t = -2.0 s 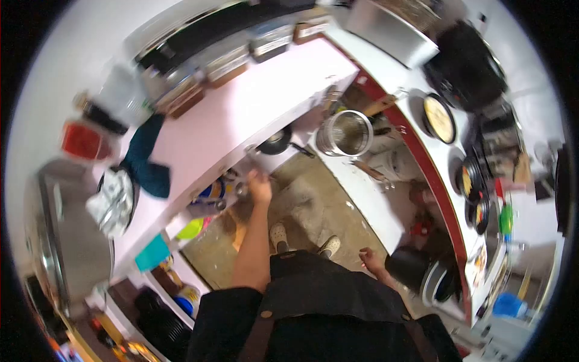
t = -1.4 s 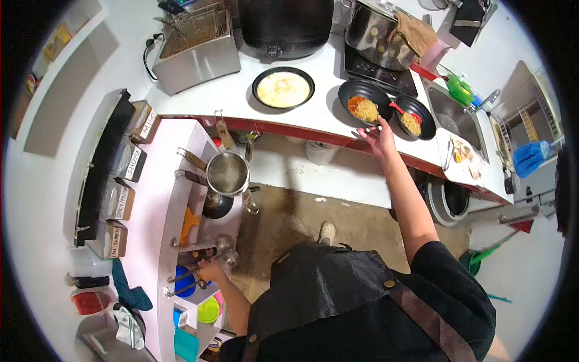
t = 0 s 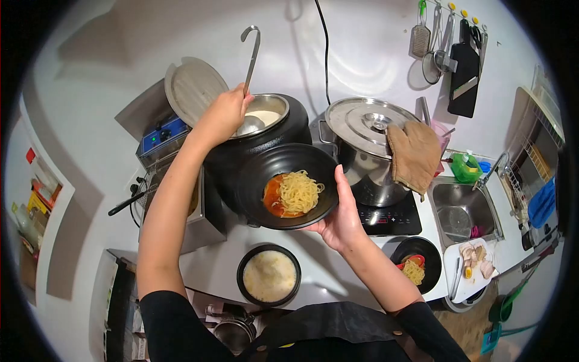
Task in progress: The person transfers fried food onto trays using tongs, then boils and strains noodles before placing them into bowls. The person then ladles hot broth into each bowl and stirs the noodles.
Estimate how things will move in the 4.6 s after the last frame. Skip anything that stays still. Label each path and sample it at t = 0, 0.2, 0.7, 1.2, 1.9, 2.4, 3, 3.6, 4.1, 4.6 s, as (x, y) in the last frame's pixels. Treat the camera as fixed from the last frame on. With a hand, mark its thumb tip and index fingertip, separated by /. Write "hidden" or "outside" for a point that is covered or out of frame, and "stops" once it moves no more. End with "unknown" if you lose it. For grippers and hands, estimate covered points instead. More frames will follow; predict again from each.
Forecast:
long steel soup ladle: (247, 86) (252, 82) (220, 82) (214, 60) (286, 227) (321, 322) (334, 335) (332, 319) (171, 146) (237, 108)
black noodle bowl with red sauce: (288, 186) (289, 180) (295, 151) (270, 113) (325, 253) (343, 300) (339, 281) stops
black noodle bowl with red spoon: (416, 264) (416, 264) (416, 264) (416, 264) (416, 264) (416, 264) (416, 264) (416, 266) (369, 243) (286, 181)
left hand: (252, 96)/(244, 98) (255, 94)/(248, 98) (215, 49)/(215, 60) (195, 2)/(197, 14) (228, 102)/(232, 133) (329, 317)/(326, 319) (340, 329)/(339, 330) (306, 341)/(307, 340) (120, 139)/(142, 138) (243, 112)/(241, 111)
right hand: (342, 165)/(301, 174) (340, 158)/(303, 166) (342, 128)/(309, 143) (310, 86)/(294, 101) (380, 231)/(340, 238) (379, 295)/(360, 293) (371, 278)/(354, 279) (421, 284)/(420, 274) (412, 243)/(382, 239) (338, 165)/(304, 171)

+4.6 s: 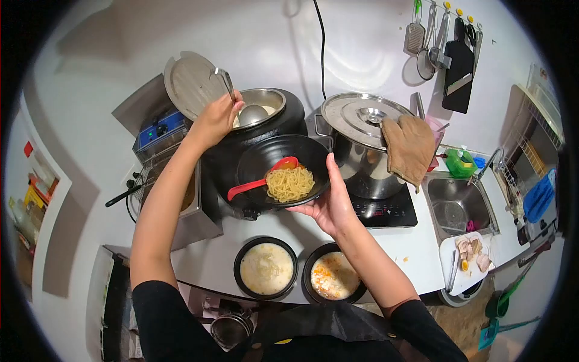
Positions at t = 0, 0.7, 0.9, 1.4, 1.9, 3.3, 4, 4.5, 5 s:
long steel soup ladle: (235, 100) (224, 85) (224, 80) (212, 61) (377, 222) (401, 317) outside outside outside
black noodle bowl with red spoon: (283, 171) (284, 163) (283, 159) (286, 150) (389, 259) (403, 264) stops
small metal tongs: (453, 270) (453, 270) (453, 270) (453, 270) (453, 270) (453, 270) (456, 262) (455, 314) (397, 311)
left hand: (241, 103)/(239, 102) (216, 50)/(216, 58) (210, 40)/(211, 52) outside (410, 120)/(386, 148) (388, 327)/(393, 328) outside outside (364, 346)/(363, 336)
right hand: (334, 153)/(301, 161) (336, 141)/(303, 150) (333, 137)/(303, 148) (340, 132)/(304, 146) (431, 245)/(407, 248) (438, 265)/(421, 267) (455, 273)/(457, 271) (452, 328)/(452, 323) (397, 333)/(400, 326)

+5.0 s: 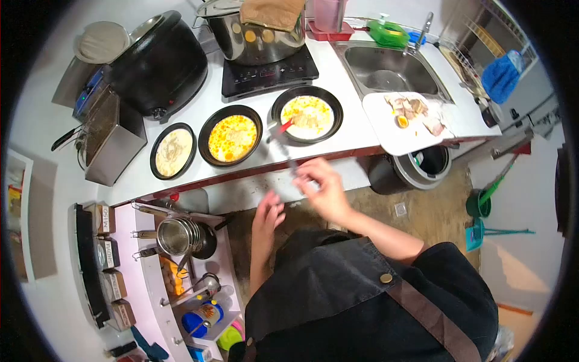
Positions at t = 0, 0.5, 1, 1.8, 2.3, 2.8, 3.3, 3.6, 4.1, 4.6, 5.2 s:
small metal tongs: (286, 152) (214, 155) (152, 150) (156, 164) (137, 148) (85, 126) (146, 152) (150, 172) (155, 160) (155, 164) (135, 146)
left hand: (269, 208)/(273, 199) (222, 172)/(227, 168) (146, 156)/(145, 158) (152, 169)/(153, 162) (132, 153)/(130, 154) (82, 131)/(80, 134) (144, 156)/(141, 155) (151, 178)/(146, 171) (154, 167)/(152, 159) (156, 164)/(154, 164) (128, 151)/(128, 155)
right hand: (298, 183)/(298, 173) (278, 137)/(268, 136) (273, 128)/(267, 126) (266, 149)/(260, 141) (269, 144)/(262, 135) (266, 132)/(259, 124) (273, 143)/(267, 136) (272, 151)/(266, 144) (237, 174)/(226, 165) (239, 178)/(229, 169) (248, 176)/(237, 168)

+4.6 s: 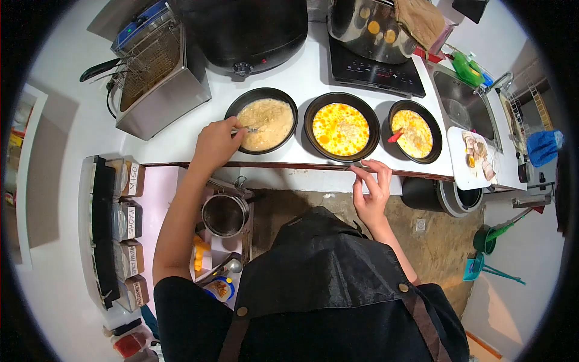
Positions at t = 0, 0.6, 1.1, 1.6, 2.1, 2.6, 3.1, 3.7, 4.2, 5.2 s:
small metal tongs: (241, 131) (233, 102) (197, 52) (251, 112) (266, 104) (260, 51) (466, 23) hidden hidden (298, 210)
left hand: (243, 132)/(236, 130) (219, 106)/(215, 111) (173, 64)/(167, 76) (237, 100)/(233, 98) (261, 80)/(261, 72) (270, 52)/(258, 42) (461, 12)/(461, 11) (489, 87)/(487, 79) (111, 252)/(109, 256) (284, 245)/(273, 231)
right hand: (360, 181)/(356, 169) (371, 182)/(367, 172) (390, 180)/(388, 169) (394, 188)/(392, 178) (388, 183)/(386, 170) (436, 161)/(438, 149) (500, 162)/(501, 154) (494, 139)/(492, 134) (353, 194)/(345, 194) (287, 207)/(273, 201)

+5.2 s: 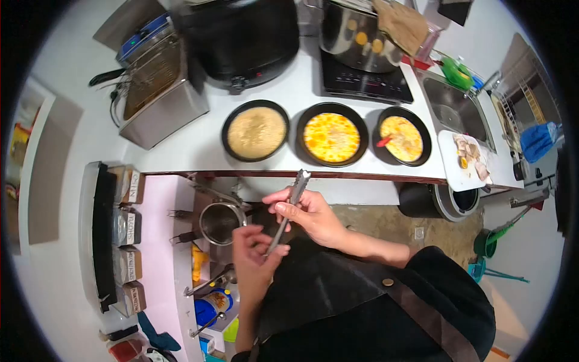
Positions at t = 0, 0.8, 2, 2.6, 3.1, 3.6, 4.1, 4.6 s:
small metal tongs: (289, 210) (108, 254) (94, 276) hidden hidden hidden (271, 116) (258, 126)
translucent condiment tray lid: (86, 235) (86, 235) (88, 244) (87, 250) (86, 235) stops
left hand: (276, 244)/(266, 231) (113, 265)/(112, 263) (100, 286)/(99, 284) (120, 334)/(117, 333) outside (120, 351)/(112, 347) (266, 128)/(258, 126) (249, 133)/(245, 132)
right hand: (278, 207)/(265, 202) (366, 182)/(352, 178) (88, 227)/(85, 229) (85, 227)/(82, 228) (122, 236)/(109, 238) (294, 209)/(279, 201) (427, 181)/(424, 173) (420, 171)/(417, 162)

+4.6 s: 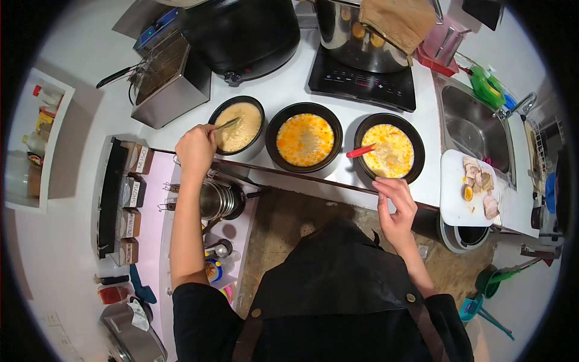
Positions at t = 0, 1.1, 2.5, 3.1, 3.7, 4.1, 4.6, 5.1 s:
small metal tongs: (224, 125) (208, 132) (182, 114) (208, 129) (210, 130) (200, 123) (208, 63) (471, 121)
left hand: (214, 131)/(213, 129) (200, 137)/(200, 133) (172, 122)/(173, 119) (197, 135)/(198, 132) (200, 136)/(200, 132) (189, 129)/(189, 127) (187, 72)/(190, 65) (462, 109)/(457, 101)
right hand: (382, 195)/(377, 184) (268, 181)/(258, 173) (276, 180)/(267, 171) (274, 186)/(264, 177) (275, 189)/(265, 181) (276, 190)/(268, 181) (299, 197)/(291, 185) (409, 208)/(409, 195)

